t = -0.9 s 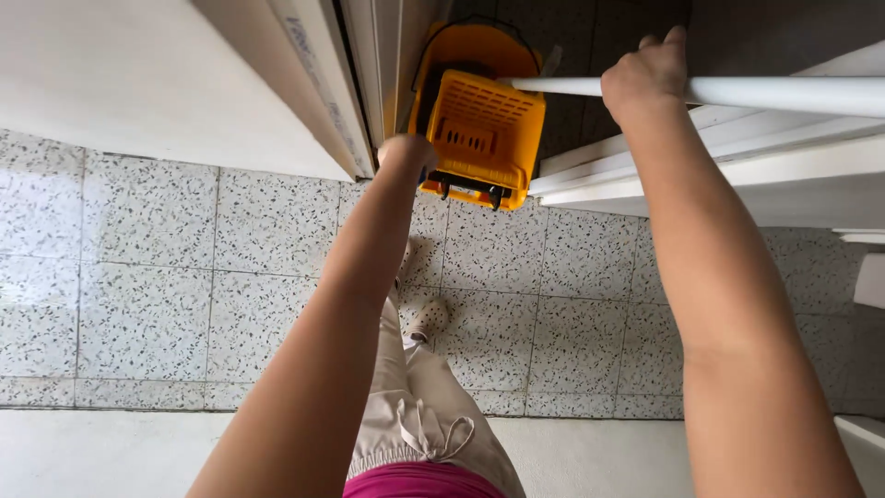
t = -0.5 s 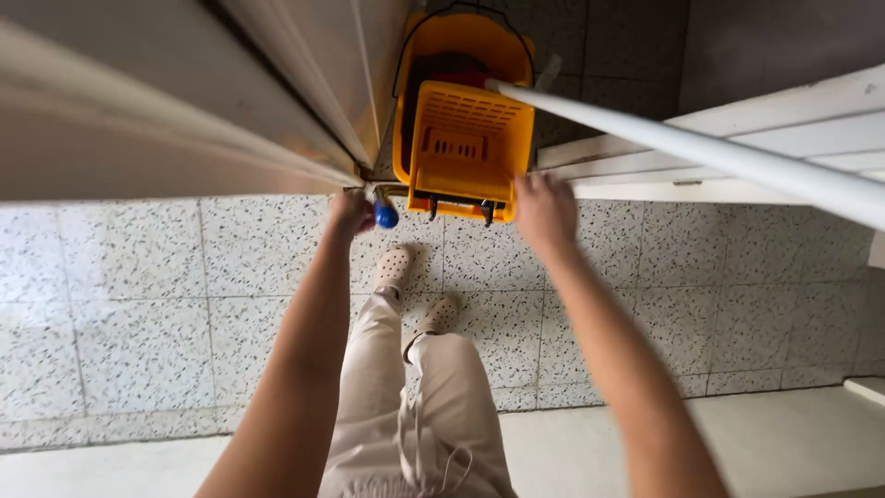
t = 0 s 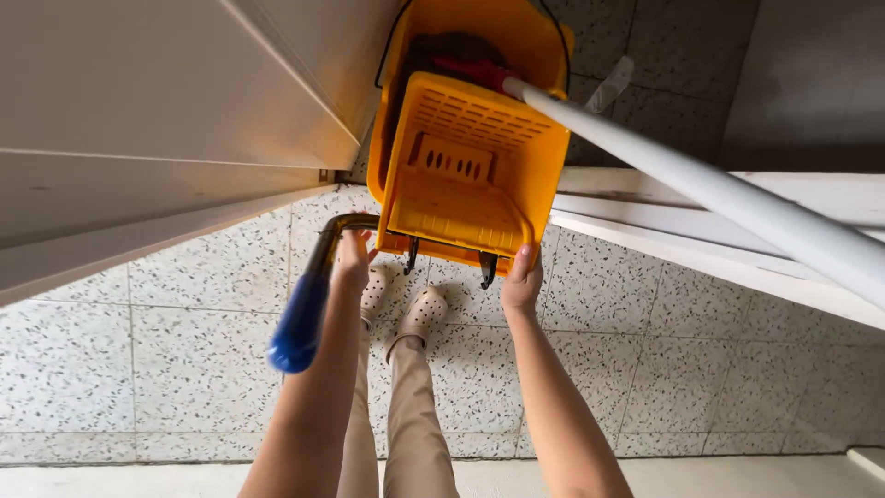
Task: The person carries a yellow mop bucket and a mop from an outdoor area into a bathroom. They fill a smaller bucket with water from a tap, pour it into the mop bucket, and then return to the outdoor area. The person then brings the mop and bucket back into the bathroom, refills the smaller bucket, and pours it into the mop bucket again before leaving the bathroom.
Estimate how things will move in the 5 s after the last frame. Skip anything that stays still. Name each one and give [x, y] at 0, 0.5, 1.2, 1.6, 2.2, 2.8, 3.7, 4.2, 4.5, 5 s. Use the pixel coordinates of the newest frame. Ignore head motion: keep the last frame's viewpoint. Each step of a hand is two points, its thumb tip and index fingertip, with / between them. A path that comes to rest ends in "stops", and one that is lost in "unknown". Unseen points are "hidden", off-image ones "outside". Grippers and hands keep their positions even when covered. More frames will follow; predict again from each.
yellow mop bucket with wringer: [470, 136] [470, 142] [465, 172] [445, 247] [404, 287] [364, 335] [359, 342] [247, 386] [177, 364] [185, 367]
mop with white handle and red head: [671, 166] [653, 129] [636, 132] [615, 276] [579, 406] outside outside outside [385, 469] outside
left hand: [350, 215]/[362, 211] [364, 172]/[384, 182] [369, 222]/[371, 226] [344, 297]/[349, 291] [180, 453]/[182, 412] [77, 458]/[100, 417] [96, 428]/[124, 402] outside/[16, 351] outside unknown
right hand: [527, 244]/[521, 232] [518, 206]/[503, 190] [527, 215]/[513, 207] [524, 289]/[511, 281] [429, 374]/[419, 368] [485, 464]/[477, 458] [495, 483]/[494, 472] [259, 475]/[269, 468] [222, 410]/[236, 404] outside/[24, 416]

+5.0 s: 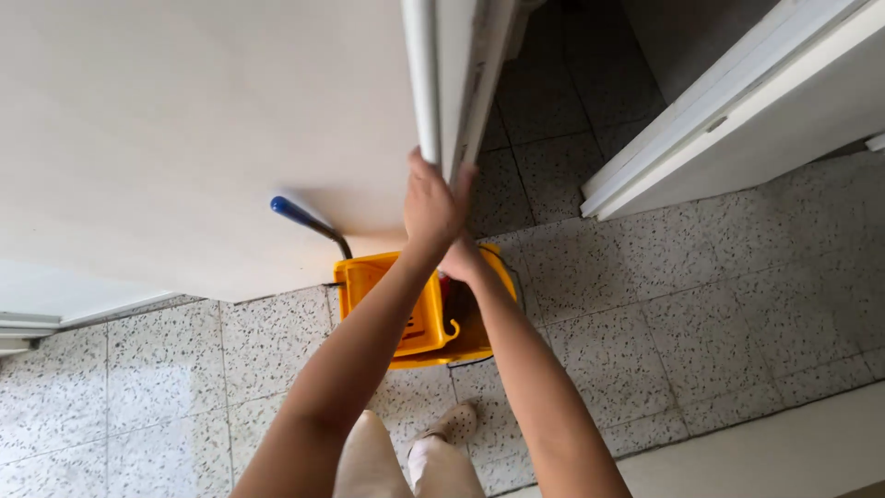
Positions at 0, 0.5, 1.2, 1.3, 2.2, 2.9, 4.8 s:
white panelled door: [436, 177] [436, 177] [436, 177] [436, 177] outside outside hidden
left hand: [464, 167]/[424, 143] [449, 192]/[406, 206] outside outside outside outside outside
right hand: [419, 232]/[418, 221] [539, 227]/[553, 179] [633, 3]/outside outside outside outside unknown

